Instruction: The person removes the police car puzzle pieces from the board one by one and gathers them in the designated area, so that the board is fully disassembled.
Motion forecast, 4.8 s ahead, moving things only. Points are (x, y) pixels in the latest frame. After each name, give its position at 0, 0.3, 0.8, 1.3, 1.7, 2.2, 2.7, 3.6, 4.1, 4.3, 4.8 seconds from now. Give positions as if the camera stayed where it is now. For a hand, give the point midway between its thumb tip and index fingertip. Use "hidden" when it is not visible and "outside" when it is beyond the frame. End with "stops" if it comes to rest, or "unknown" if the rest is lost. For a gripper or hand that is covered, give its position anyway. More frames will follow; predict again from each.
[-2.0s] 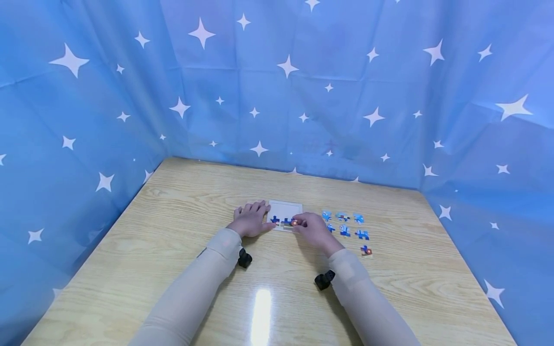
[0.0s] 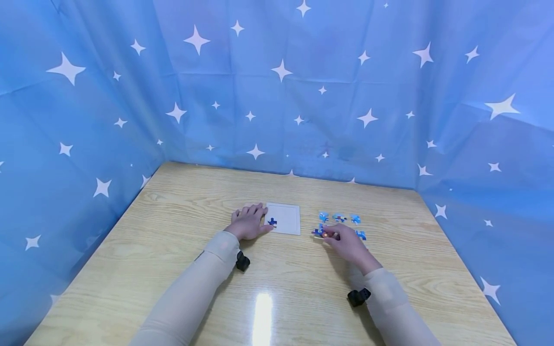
dark blue puzzle piece with orange and red end: (320, 233) (328, 235) (337, 239) (344, 246) (343, 245) (342, 245) (343, 246) hidden hidden (343, 246) (343, 246)
right hand: (331, 235) (338, 236) (349, 242) (355, 250) (354, 249) (354, 250) (354, 250) (321, 232) (301, 228) (291, 226) (281, 224)

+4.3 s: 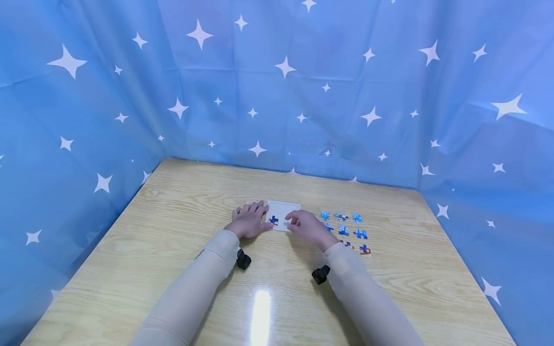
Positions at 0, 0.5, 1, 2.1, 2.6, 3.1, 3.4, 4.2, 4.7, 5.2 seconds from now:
dark blue corner puzzle piece: (274, 220) (274, 220) (275, 219) (282, 219) (298, 220) (310, 224) (312, 227) (323, 237) stops
right hand: (293, 224) (283, 222) (282, 222) (291, 222) (307, 223) (318, 229) (321, 231) (333, 242) stops

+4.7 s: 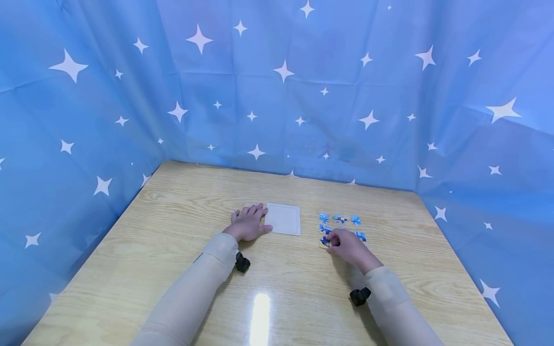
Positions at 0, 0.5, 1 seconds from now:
right hand: (334, 246) (334, 246) (338, 235)

